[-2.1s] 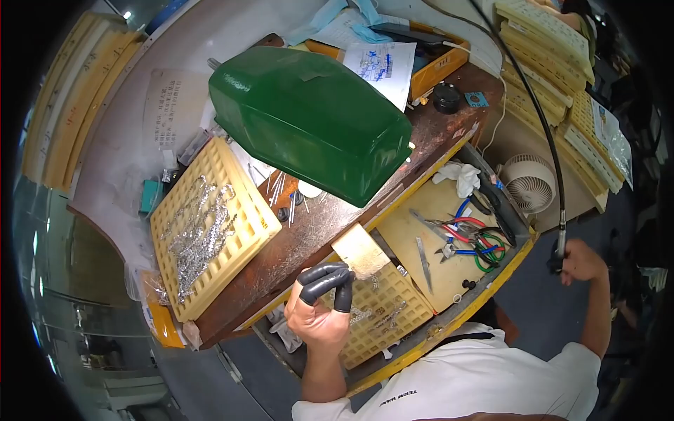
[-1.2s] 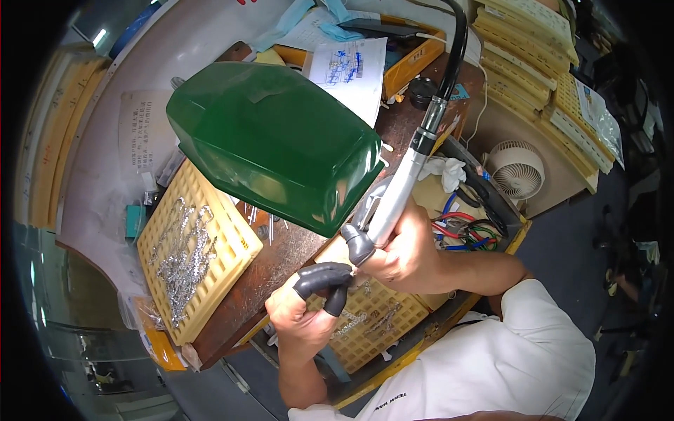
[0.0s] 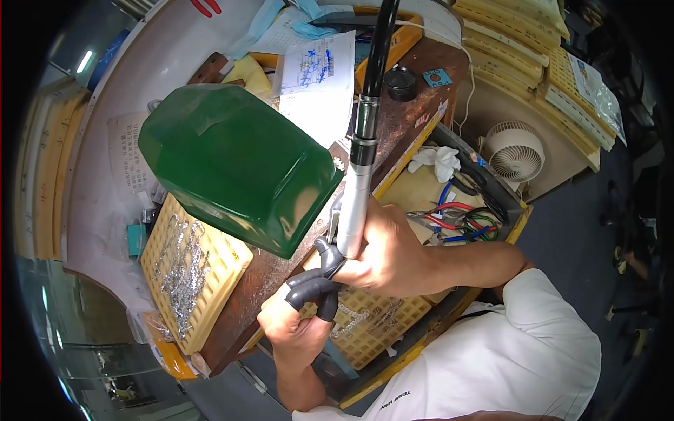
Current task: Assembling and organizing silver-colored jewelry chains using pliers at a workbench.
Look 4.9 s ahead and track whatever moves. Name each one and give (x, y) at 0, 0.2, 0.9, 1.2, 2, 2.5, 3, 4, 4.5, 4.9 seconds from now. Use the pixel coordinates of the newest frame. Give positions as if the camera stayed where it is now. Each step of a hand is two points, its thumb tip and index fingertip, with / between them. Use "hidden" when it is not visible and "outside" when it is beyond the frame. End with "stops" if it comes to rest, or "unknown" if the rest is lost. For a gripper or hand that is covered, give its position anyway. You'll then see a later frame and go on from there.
silver rotary handpiece with black flexible shaft: (355, 204) (351, 204) (347, 206) (348, 206) (347, 207) (346, 207) (344, 209) (377, 209) (371, 218) (369, 220)
left hand: (331, 291)/(328, 281) (331, 292)/(328, 281) (331, 293)/(328, 282) (331, 293)/(328, 282) (332, 294)/(330, 282) (331, 294)/(328, 280) (329, 295)/(328, 280) (334, 305)/(338, 294) stops
right hand: (325, 268)/(343, 232) (324, 268)/(349, 240) (327, 268)/(352, 246) (327, 268)/(351, 247) (323, 268)/(349, 242) (323, 269)/(346, 244) (321, 269)/(347, 246) (339, 267)/(354, 257) (334, 272)/(352, 264) (334, 274)/(348, 261)

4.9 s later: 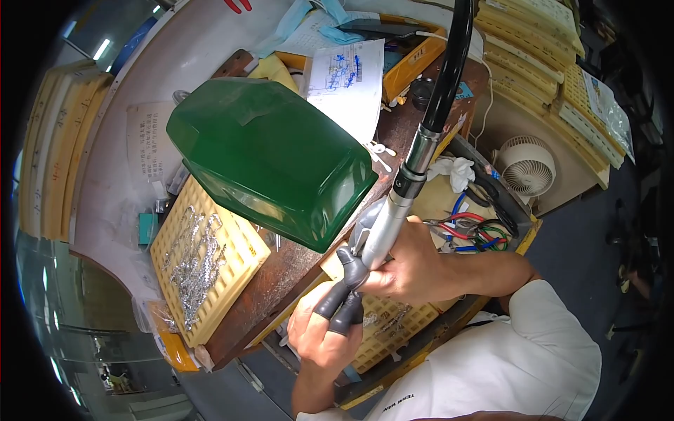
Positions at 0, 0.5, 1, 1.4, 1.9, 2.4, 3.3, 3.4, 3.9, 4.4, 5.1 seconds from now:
silver rotary handpiece with black flexible shaft: (389, 224) (387, 226) (384, 225) (384, 226) (383, 226) (399, 212) (511, 171) (508, 168) hidden hidden hidden
small silver jewelry clasp: hidden hidden hidden hidden hidden hidden (388, 353) (419, 374) hidden hidden hidden
left hand: (351, 306)/(353, 294) (352, 306)/(352, 296) (353, 305)/(353, 295) (352, 306)/(353, 295) (351, 306)/(352, 295) (349, 300)/(354, 296) (378, 353)/(368, 353) (408, 370)/(398, 366) (429, 344)/(429, 332) (388, 325)/(386, 319) (395, 324)/(391, 318)
right hand: (351, 275)/(366, 263) (353, 274)/(363, 257) (346, 274)/(363, 247) (347, 275)/(364, 248) (345, 276)/(364, 249) (355, 265)/(367, 233) (512, 175)/(510, 171) (503, 174)/(500, 170) (449, 337)/(441, 333) (442, 306)/(435, 301) (454, 298)/(437, 294)

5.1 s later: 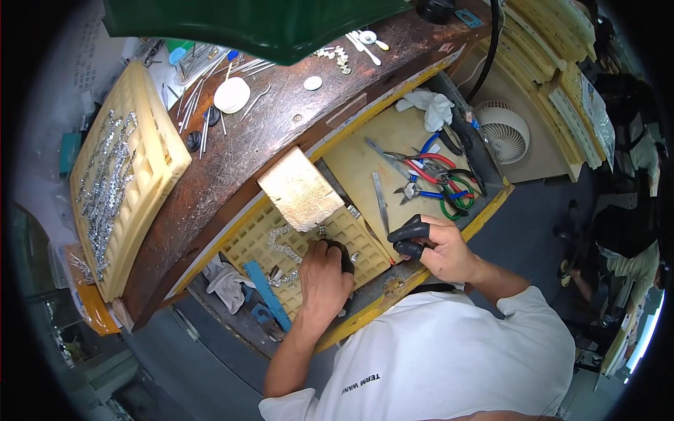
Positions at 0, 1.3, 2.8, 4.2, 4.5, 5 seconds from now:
thin silver jewelry chain: (353, 258) (341, 282) hidden (350, 278) (356, 276) (359, 281)
left hand: (340, 273)/(336, 264) (318, 275)/(306, 255) (367, 308)/(374, 298) (336, 287)/(327, 273) (339, 288)/(331, 276) (345, 288)/(337, 276)
right hand: (413, 249)/(396, 241) (374, 274)/(362, 269) (401, 290)/(400, 289) (374, 269)/(362, 263) (367, 274)/(358, 263) (366, 276)/(360, 261)

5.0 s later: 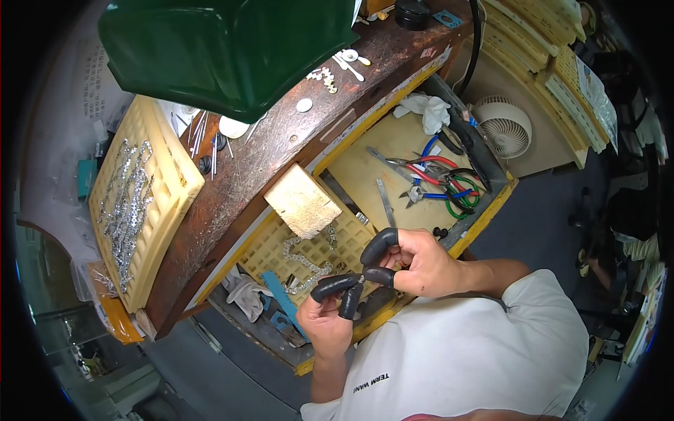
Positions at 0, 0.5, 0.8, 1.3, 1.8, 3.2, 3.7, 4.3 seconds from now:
thin silver jewelry chain: (360, 281) hidden hidden hidden hidden (343, 273) (342, 273) hidden
left hand: (356, 290)/(348, 280) (309, 332)/(301, 307) (358, 322)/(356, 290) (365, 297)/(346, 269) (329, 288)/(318, 280) (331, 280)/(331, 278) (331, 281)/(331, 278) (334, 287)/(335, 281)
right hand: (374, 278)/(368, 264) (354, 321)/(324, 309) (336, 390)/(351, 349) (334, 394)/(361, 368) (347, 278)/(343, 273) (360, 271)/(357, 273) (359, 273)/(356, 272) (367, 248)/(363, 250)

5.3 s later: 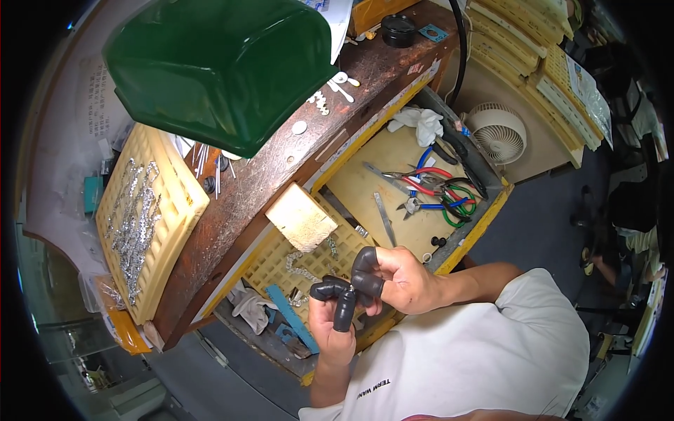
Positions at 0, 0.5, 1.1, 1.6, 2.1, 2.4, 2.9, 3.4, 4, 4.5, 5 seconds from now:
thin silver jewelry chain: (351, 288) (325, 283) (295, 249) (299, 246) stops
blue-handled cutting pliers: (419, 205) (419, 205) (419, 205) (451, 163) (343, 223) (341, 222) (337, 224) (342, 224) (342, 224) (342, 225) (403, 174)
left hand: (346, 300)/(341, 290) (316, 297)/(310, 290) (291, 266)/(278, 253) (293, 256)/(278, 244) (297, 255)/(285, 243) (298, 254)/(289, 243) (298, 252)/(289, 243) (300, 253)/(291, 244) (301, 253)/(291, 246) (300, 254)/(290, 246) (296, 258)/(280, 246)
right hand: (361, 284)/(360, 288) (407, 237)/(402, 232) (440, 220)/(444, 218) (461, 188)/(444, 164) (391, 231)/(398, 218) (391, 228)/(396, 215) (386, 233)/(395, 219) (393, 231)/(405, 216) (392, 229)/(406, 215) (406, 232)/(410, 217) (436, 198)/(442, 186)

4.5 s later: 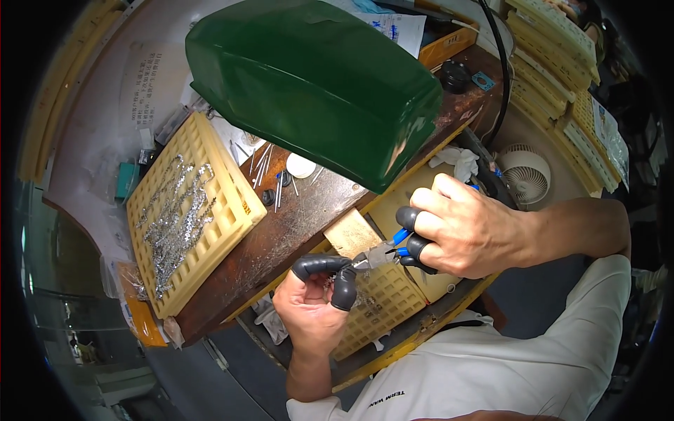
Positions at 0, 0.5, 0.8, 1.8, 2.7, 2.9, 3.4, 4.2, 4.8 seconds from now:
thin silver jewelry chain: (351, 264) (350, 263) (362, 273) (390, 288) (388, 286) (386, 281) (374, 292) (365, 292) hidden
blue-handled cutting pliers: (393, 250) (443, 209) (451, 206) (459, 208) stops
red-handled pliers: (475, 213) (475, 213) (475, 213) (475, 213) (475, 213) (475, 213) (475, 213) (467, 209) (483, 199)
left hand: (347, 272)/(339, 263) (341, 276)/(328, 263) (349, 285)/(337, 274) (383, 298)/(383, 290) (381, 299)/(379, 289) (378, 296)/(377, 287) (365, 300)/(355, 283) (360, 300)/(354, 279) (338, 292)/(339, 275)
right hand: (445, 261)/(451, 249) (469, 233)/(476, 223) (461, 228)/(463, 216) (401, 297)/(401, 280) (400, 287)/(398, 278) (397, 283)/(391, 274) (407, 289)/(407, 283) (462, 220)/(467, 214) (446, 232)/(449, 221)

